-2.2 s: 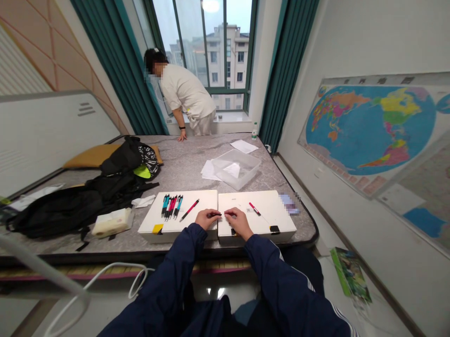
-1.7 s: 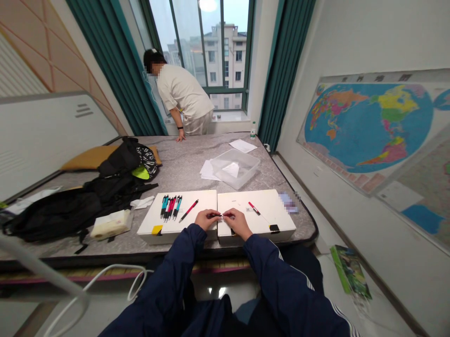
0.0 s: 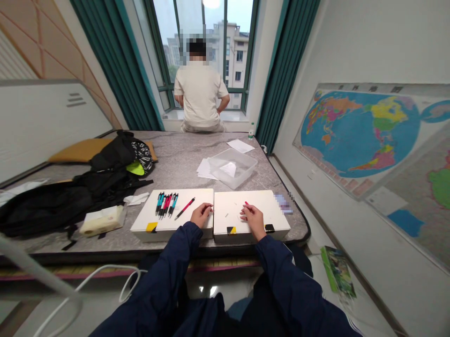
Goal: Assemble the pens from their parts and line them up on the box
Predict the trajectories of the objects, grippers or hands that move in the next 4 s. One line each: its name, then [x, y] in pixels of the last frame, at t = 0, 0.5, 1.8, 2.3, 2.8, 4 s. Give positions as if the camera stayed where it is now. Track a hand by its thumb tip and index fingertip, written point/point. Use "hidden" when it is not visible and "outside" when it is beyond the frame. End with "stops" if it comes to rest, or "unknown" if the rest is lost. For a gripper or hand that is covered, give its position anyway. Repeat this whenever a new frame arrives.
black pen grip section: [207, 210] [217, 210] [203, 209] stops
left hand: [210, 208]/[212, 207] [224, 213]/[221, 212] [211, 208]/[211, 207] stops
right hand: [243, 209]/[244, 208] [242, 212]/[245, 212] [268, 205]/[269, 203] [242, 212]/[242, 212] [239, 208]/[240, 213] [237, 203]/[237, 205]

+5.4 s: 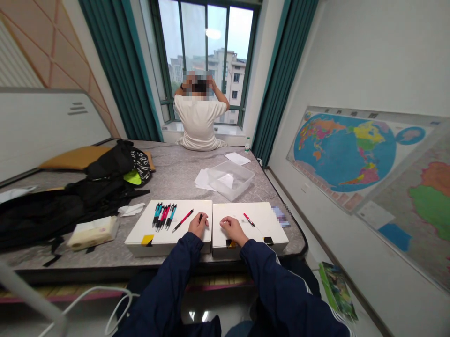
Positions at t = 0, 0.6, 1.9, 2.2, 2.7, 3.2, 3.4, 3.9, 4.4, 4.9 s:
left hand: [207, 215]/[207, 219] [215, 222]/[213, 222] [214, 223]/[213, 223] [214, 223]/[212, 223] [209, 217]/[206, 218] [209, 218]/[206, 218] [209, 218]/[207, 218] [209, 218]/[207, 218] [212, 220]/[210, 220] [214, 223]/[213, 223]
right hand: [221, 225]/[220, 226] [216, 223]/[216, 225] [214, 227]/[213, 229] [214, 227]/[213, 229] [213, 230]/[214, 230] [232, 216]/[231, 217] [248, 207]/[247, 208] [252, 216]/[252, 217] [222, 219]/[221, 219] [215, 221]/[214, 224]

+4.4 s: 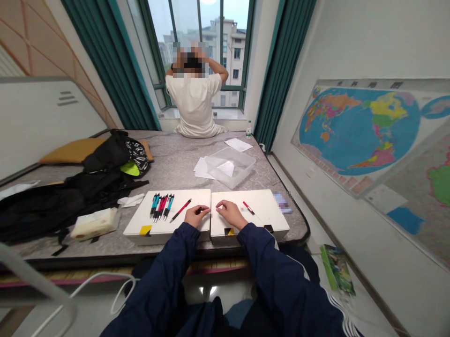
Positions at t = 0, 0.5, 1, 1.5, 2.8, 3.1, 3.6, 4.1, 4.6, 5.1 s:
red pen barrel with black clip: [248, 208] [248, 208] [248, 208] [248, 208] [248, 208] [248, 208] [245, 207] [215, 215] stops
right hand: [220, 208]/[219, 208] [213, 211]/[213, 213] [215, 209]/[214, 212] [209, 210]/[209, 212] [215, 214]/[214, 215] [217, 213]/[218, 211] [246, 207]/[248, 207] [215, 215]/[216, 215] [215, 216]/[216, 217] [219, 211]/[219, 211]

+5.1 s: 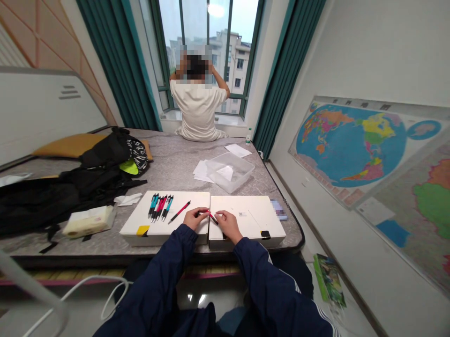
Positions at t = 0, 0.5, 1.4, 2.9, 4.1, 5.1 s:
red pen barrel with black clip: [212, 217] [204, 216] [208, 218] [203, 219] stops
right hand: [217, 214]/[217, 214] [229, 208]/[230, 210] [211, 212]/[211, 216] [221, 220]/[218, 220] [220, 209]/[220, 204] [221, 210]/[220, 209]

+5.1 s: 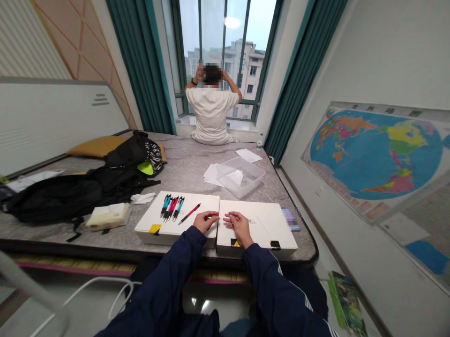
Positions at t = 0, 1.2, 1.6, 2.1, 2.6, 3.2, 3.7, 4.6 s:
thin white ink refill: [262, 226] [262, 223] [248, 225] [222, 221] [221, 223] [224, 220] [223, 217] [226, 213]
left hand: [220, 217]/[219, 214] [216, 213]/[216, 213] [217, 214]/[217, 213] [218, 216]/[219, 216] [219, 218]/[219, 218] [214, 212]/[216, 214] [212, 211]/[213, 212] [221, 220]/[221, 215]
right hand: [230, 215]/[229, 214] [266, 227]/[267, 226] [252, 230]/[253, 230] [222, 226]/[224, 227] [222, 225]/[223, 226] [227, 219]/[229, 213] [227, 219]/[226, 219] [232, 210]/[230, 213]

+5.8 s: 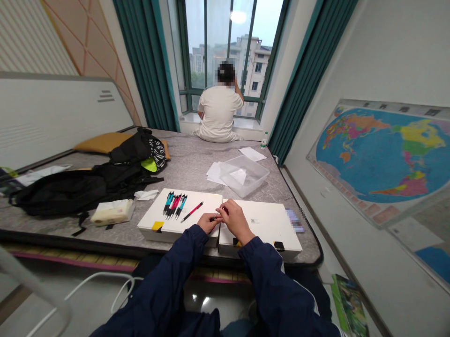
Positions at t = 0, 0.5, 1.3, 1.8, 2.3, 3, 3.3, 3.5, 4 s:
red pen barrel with black clip: hidden hidden [214, 225] [215, 226] [216, 225] [221, 223] [222, 221] [224, 219] [227, 216]
black pen grip section: [213, 219] [213, 220] [211, 218] [211, 216] [211, 216] [209, 214] [209, 212] [210, 210] [213, 207]
thin white ink refill: [220, 213] [218, 216] [215, 211] [213, 212] [211, 213] [210, 208] [209, 206] [210, 204] [215, 201]
left hand: [223, 219]/[225, 220] [221, 221]/[224, 219] [222, 217]/[223, 215] [223, 216]/[220, 216] [221, 215]/[217, 216] [221, 213]/[214, 214] [219, 211]/[213, 213] [220, 209]/[214, 211] [225, 205]/[217, 208]
right hand: [218, 209]/[218, 212] [217, 214]/[217, 216] [233, 216]/[235, 218] [232, 218]/[234, 217] [234, 217]/[237, 219] [240, 218]/[236, 215] [230, 220]/[229, 219] stops

